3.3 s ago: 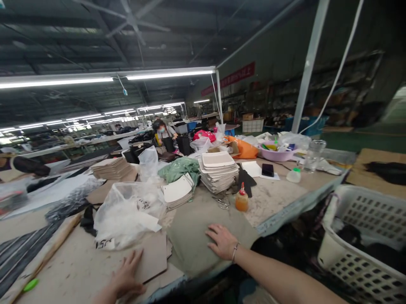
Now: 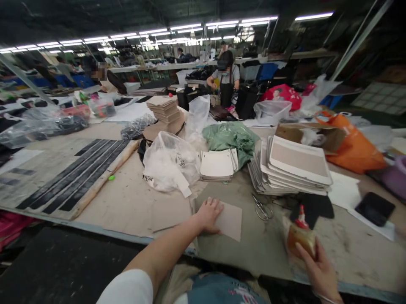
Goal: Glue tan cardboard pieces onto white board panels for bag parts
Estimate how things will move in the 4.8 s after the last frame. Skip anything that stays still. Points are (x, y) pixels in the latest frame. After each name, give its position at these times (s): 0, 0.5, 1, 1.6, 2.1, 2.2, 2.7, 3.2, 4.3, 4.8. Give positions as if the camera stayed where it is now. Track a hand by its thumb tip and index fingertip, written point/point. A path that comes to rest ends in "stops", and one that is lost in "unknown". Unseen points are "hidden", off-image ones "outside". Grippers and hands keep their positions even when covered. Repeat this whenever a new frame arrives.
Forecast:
glue bottle with red nozzle: (284, 233) (267, 229) (233, 211) (227, 210) (237, 212) (243, 213) (262, 218) (252, 225) (233, 227) (268, 224)
left hand: (222, 235)/(224, 206) (205, 232)/(207, 223) (205, 238)/(210, 225) (207, 243)/(214, 230) (206, 244)/(213, 231) (206, 244)/(213, 231) (205, 238)/(212, 231) (201, 231)/(206, 230) stops

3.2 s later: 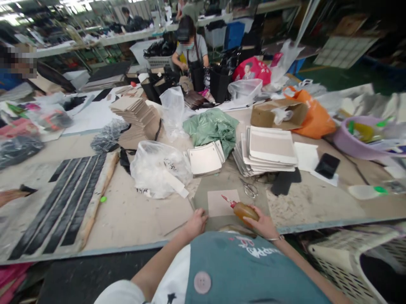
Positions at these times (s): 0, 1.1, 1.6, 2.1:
glue bottle with red nozzle: (243, 211) (229, 218) (254, 206) (263, 220)
right hand: (244, 217)/(245, 207) (233, 221)/(228, 214) (262, 210)/(255, 200) (271, 224)/(261, 217)

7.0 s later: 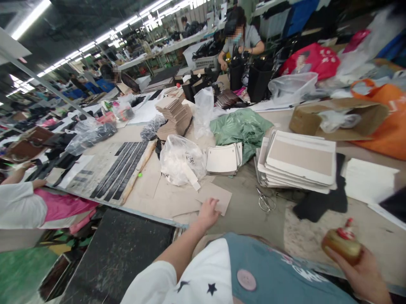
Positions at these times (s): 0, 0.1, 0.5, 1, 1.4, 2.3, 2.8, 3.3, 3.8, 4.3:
glue bottle with red nozzle: hidden (331, 246) (283, 232) (236, 204) (227, 201) (252, 205) (233, 210) (232, 215) (239, 214) (262, 211)
tan cardboard piece: (215, 198) (216, 197) (229, 201) stops
left hand: (221, 214)/(219, 201) (214, 211)/(211, 191) (215, 214)/(216, 199) (208, 219)/(214, 215) stops

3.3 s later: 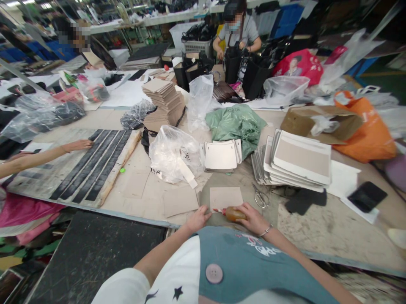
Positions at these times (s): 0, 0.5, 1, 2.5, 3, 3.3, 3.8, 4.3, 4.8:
glue bottle with red nozzle: (233, 215) (240, 213) (261, 209) hidden hidden hidden (246, 210) (256, 215) (269, 219)
tan cardboard piece: (226, 198) (226, 198) (226, 198) (230, 201) (201, 194) (152, 204) (149, 211) stops
tan cardboard piece: (180, 201) (180, 201) (180, 201) (180, 201) (180, 201) (180, 201) (182, 200) (183, 201) (228, 201)
left hand: (206, 221)/(212, 216) (206, 220)/(212, 215) (205, 220)/(212, 216) (222, 213)/(230, 191) (196, 216)/(193, 186) (153, 220)/(142, 200) (179, 216)/(180, 192) (180, 220)/(182, 191) (222, 221)/(224, 194)
right hand: (238, 219)/(233, 211) (244, 218)/(243, 208) (265, 214)/(263, 206) unknown

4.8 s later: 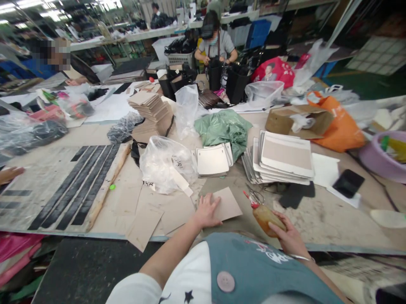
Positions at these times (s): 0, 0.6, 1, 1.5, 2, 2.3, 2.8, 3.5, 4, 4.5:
glue bottle with red nozzle: (265, 217) (240, 210) (226, 207) (245, 204) (242, 206) (227, 209) (253, 205) (234, 219) (238, 221) (260, 209)
left hand: (221, 226)/(220, 198) (209, 228)/(213, 219) (209, 231)/(213, 221) (209, 231)/(213, 222) (209, 231)/(213, 222) (208, 231)/(213, 222) (209, 232)/(213, 222) (209, 230)/(213, 222) (211, 231)/(213, 224) (224, 228)/(222, 197)
right hand: (270, 222)/(271, 213) (247, 216)/(242, 206) (234, 212)/(226, 205) (252, 211)/(246, 202) (248, 212)/(244, 203) (234, 214)/(228, 205) (257, 211)/(255, 202) (240, 222)/(234, 215) (242, 224)/(237, 216) (264, 214)/(261, 206)

